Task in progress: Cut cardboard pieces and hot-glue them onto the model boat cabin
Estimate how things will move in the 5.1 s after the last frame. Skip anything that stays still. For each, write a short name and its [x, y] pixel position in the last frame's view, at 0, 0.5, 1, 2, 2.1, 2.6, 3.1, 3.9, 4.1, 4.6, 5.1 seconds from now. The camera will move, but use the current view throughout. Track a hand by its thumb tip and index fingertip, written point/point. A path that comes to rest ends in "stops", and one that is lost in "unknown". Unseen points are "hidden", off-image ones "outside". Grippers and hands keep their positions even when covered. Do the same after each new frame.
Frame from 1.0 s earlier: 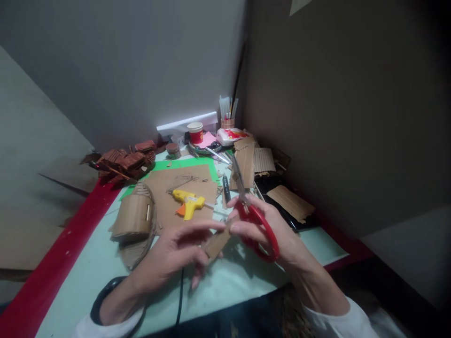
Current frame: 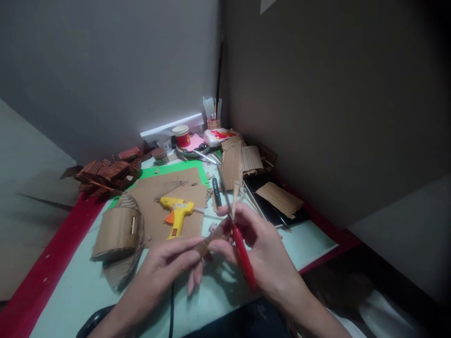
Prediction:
red-handled scissors: [235, 235] [238, 225] [238, 228] [251, 234] [249, 237] [256, 260] [242, 265] [236, 236] [236, 237] [237, 253] [227, 258]
corrugated cardboard strip: [208, 244] [204, 244] [201, 242] [203, 263] [204, 261] [200, 257] [200, 242] [205, 233] [205, 232] [205, 245] [194, 237]
left hand: [203, 252]/[210, 256] [199, 249]/[207, 252] [196, 245]/[204, 232] [193, 292]/[213, 243] [203, 270]/[217, 244] [201, 254]/[212, 263] [199, 240]/[209, 237] [189, 258]/[209, 236] [191, 255]/[212, 237] [202, 246]/[208, 247] [192, 240]/[199, 237]
right hand: [205, 249]/[218, 222] [207, 238]/[221, 216] [205, 232]/[222, 217] [211, 247]/[229, 219] [211, 244]/[228, 221] [231, 278]/[233, 249] [227, 308]/[220, 254] [201, 244]/[217, 221] [203, 237]/[217, 219] [215, 253]/[216, 227] [222, 296]/[218, 261]

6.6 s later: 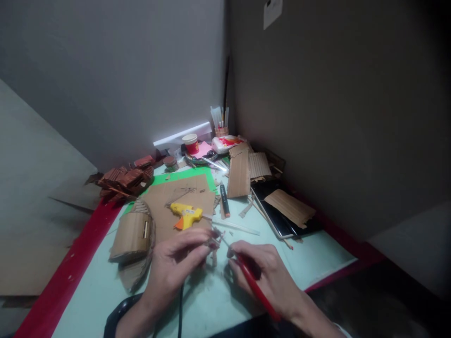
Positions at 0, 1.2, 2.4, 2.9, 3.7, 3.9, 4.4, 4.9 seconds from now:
red-handled scissors: [242, 265] [229, 206] [226, 201] stops
corrugated cardboard strip: [211, 241] [153, 234] [139, 288] [150, 231] stops
small red-and-white cardboard piece: hidden [149, 213] [109, 269] [75, 231] [112, 231] [111, 233] [113, 232] [114, 230]
left hand: [208, 244]/[212, 243] [152, 217]/[155, 219] [125, 271]/[137, 269] [98, 225]/[100, 221] [121, 229]/[124, 224] stops
right hand: [235, 263]/[234, 268] [228, 213]/[230, 213] [132, 292]/[150, 288] [153, 237]/[153, 230] [151, 230]/[151, 235] [151, 231]/[150, 234] [151, 235]/[151, 232] [147, 234]/[147, 234]

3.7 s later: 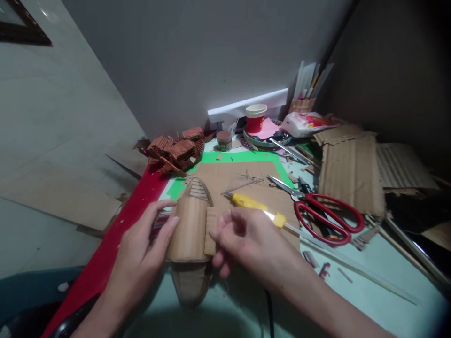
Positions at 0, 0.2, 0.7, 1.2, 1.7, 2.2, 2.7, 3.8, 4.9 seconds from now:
yellow hot glue gun: [257, 207] [257, 207] [257, 207] [257, 207] [257, 207] [257, 207] [257, 207] [280, 231] [370, 180]
corrugated cardboard strip: [212, 231] [212, 230] [209, 231] [208, 231] [218, 243] outside hidden [170, 316] [181, 224]
small red-and-white cardboard piece: [165, 214] [164, 216] [166, 216] [167, 214] [120, 227] [139, 329] outside [129, 284] [155, 203]
left hand: [177, 216]/[177, 207] [177, 216]/[176, 208] [177, 216]/[175, 206] [178, 214]/[178, 207] [144, 215]/[156, 214] outside/[195, 310] unknown
right hand: [211, 226]/[214, 236] [211, 228]/[213, 234] [210, 233]/[212, 230] [207, 231]/[208, 232] [213, 232]/[225, 246] unknown

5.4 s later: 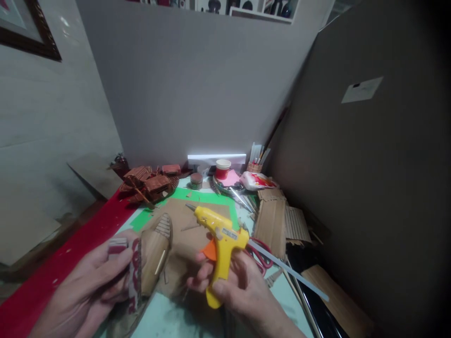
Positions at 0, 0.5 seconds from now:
yellow hot glue gun: [223, 239] [213, 246]
corrugated cardboard strip: [139, 264] [138, 275]
right hand: [212, 283]/[208, 255] [212, 291]/[199, 255]

